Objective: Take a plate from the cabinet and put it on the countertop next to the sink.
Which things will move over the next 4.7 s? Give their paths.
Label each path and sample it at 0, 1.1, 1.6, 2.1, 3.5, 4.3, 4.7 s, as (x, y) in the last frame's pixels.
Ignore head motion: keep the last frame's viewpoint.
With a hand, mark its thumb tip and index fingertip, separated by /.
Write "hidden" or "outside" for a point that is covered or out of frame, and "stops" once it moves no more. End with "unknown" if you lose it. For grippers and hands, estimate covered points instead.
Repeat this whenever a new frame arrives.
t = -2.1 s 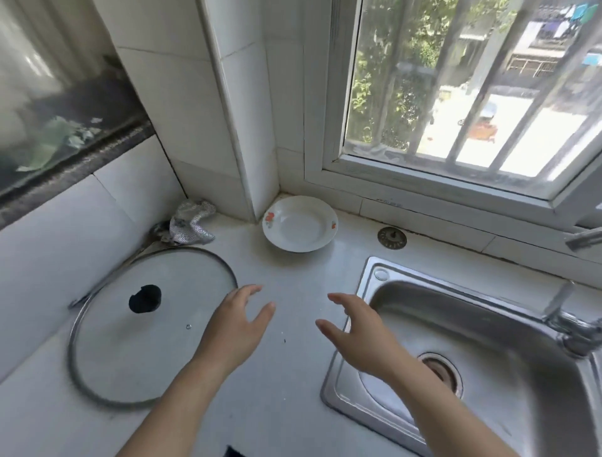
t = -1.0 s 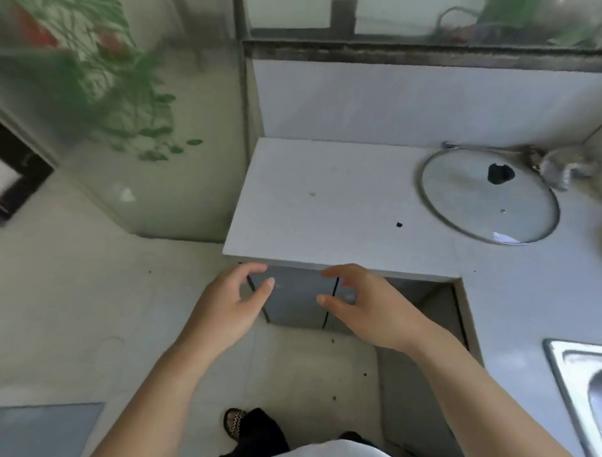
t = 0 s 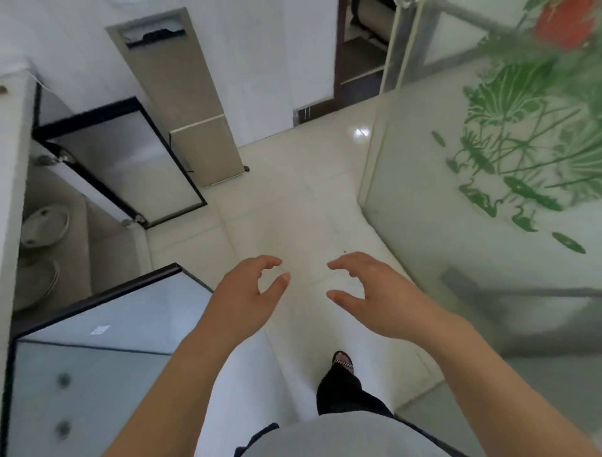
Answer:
left hand: (288, 271)/(284, 256) (238, 80)/(236, 78) (147, 73)/(141, 76) (77, 100)/(70, 107) (38, 196)/(32, 207) (81, 255)/(72, 261) (60, 265)/(50, 271)
right hand: (326, 286)/(323, 257) (255, 71)/(254, 66) (162, 59)/(154, 59) (90, 79)/(79, 86) (43, 184)/(34, 196) (84, 247)/(73, 254) (47, 251)/(37, 251)

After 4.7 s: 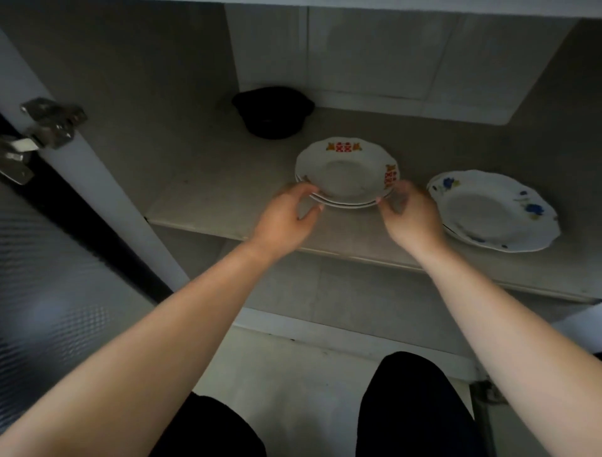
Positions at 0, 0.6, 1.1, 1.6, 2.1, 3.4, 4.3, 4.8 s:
stack of white plates with red and orange pattern: (346, 172) (346, 171) (345, 175) (343, 210) (343, 212) (336, 233) (138, 277) hidden
left hand: (320, 207)/(318, 191) (317, 182)/(303, 168) (323, 192)/(314, 176) (310, 229)/(298, 204) (303, 215)/(302, 189) (297, 234)/(292, 209) (61, 312)/(75, 253) unknown
right hand: (379, 195)/(391, 182) (370, 185)/(386, 175) (374, 192)/(383, 184) (376, 235)/(390, 217) (387, 221)/(391, 204) (383, 238)/(385, 216) (264, 282)/(269, 237) unknown

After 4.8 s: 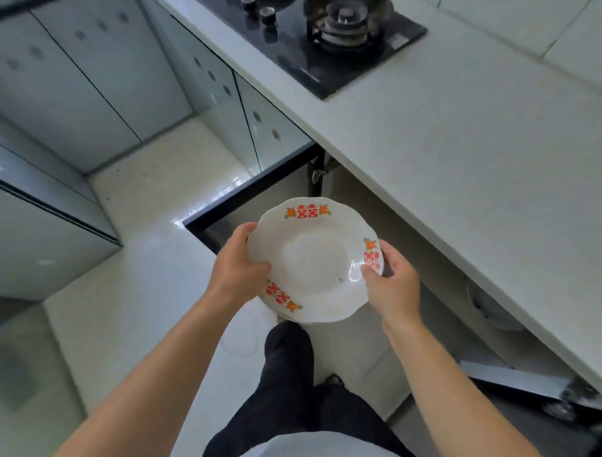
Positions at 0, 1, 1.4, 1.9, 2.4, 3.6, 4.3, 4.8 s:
stack of white plates with red and orange pattern: (314, 259) outside outside outside outside outside outside outside
left hand: (266, 263)/(262, 224) outside outside outside outside outside outside outside
right hand: (364, 266)/(368, 239) (27, 288)/(15, 248) outside outside outside outside outside outside

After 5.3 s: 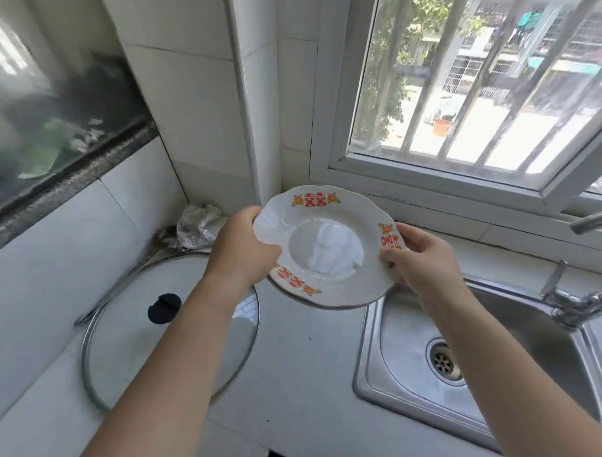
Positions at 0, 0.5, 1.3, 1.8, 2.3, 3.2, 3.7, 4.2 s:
stack of white plates with red and orange pattern: (326, 246) (340, 214) (316, 220) (313, 219) stops
left hand: (276, 246)/(279, 225) (306, 214)/(305, 199) (288, 223)/(284, 208) (287, 223)/(281, 208) (286, 222)/(280, 205) (289, 227)/(276, 208) (303, 217)/(289, 198) (336, 260)/(324, 235)
right hand: (380, 251)/(381, 220) (381, 218)/(376, 196) (349, 221)/(342, 213) (345, 217)/(339, 207) (342, 219)/(339, 206) (339, 216)/(342, 206) (339, 219)/(346, 207) (376, 269)/(373, 240)

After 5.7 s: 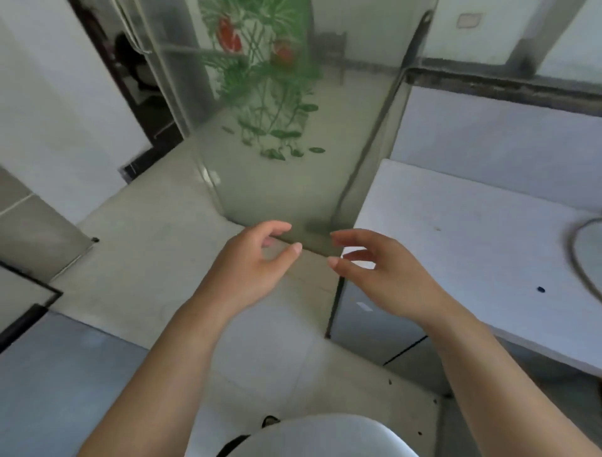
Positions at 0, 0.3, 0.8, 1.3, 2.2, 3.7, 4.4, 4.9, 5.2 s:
left hand: (300, 243)/(296, 224) (140, 233)/(139, 219) (68, 192)/(66, 189) outside outside outside outside outside outside
right hand: (328, 253)/(330, 229) (161, 236)/(167, 216) (88, 183)/(88, 178) outside outside outside outside outside outside

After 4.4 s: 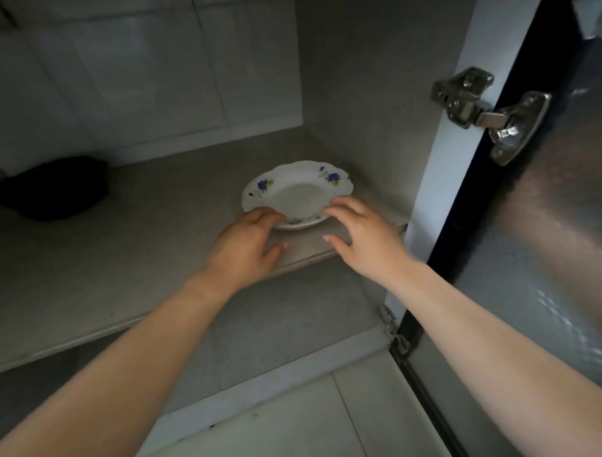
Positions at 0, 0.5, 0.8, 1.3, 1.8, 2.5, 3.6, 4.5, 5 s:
white plate with blue flowers: (297, 193) (298, 193) (296, 193) (294, 194) (290, 211) (292, 213) (284, 217) (285, 229) (233, 321)
left hand: (282, 247)/(279, 223) (287, 233)/(292, 222) (289, 227)/(289, 224) (287, 228)/(290, 227) (272, 263)/(273, 233) (250, 226)/(248, 207) (245, 233)/(244, 213) (244, 245)/(238, 218) (87, 396)/(93, 314)
right hand: (325, 235)/(324, 207) (318, 226)/(314, 218) (323, 226)/(315, 225) (325, 229)/(313, 227) (323, 253)/(319, 227) (330, 214)/(337, 186) (326, 224)/(327, 203) (337, 240)/(336, 202) (417, 335)/(355, 223)

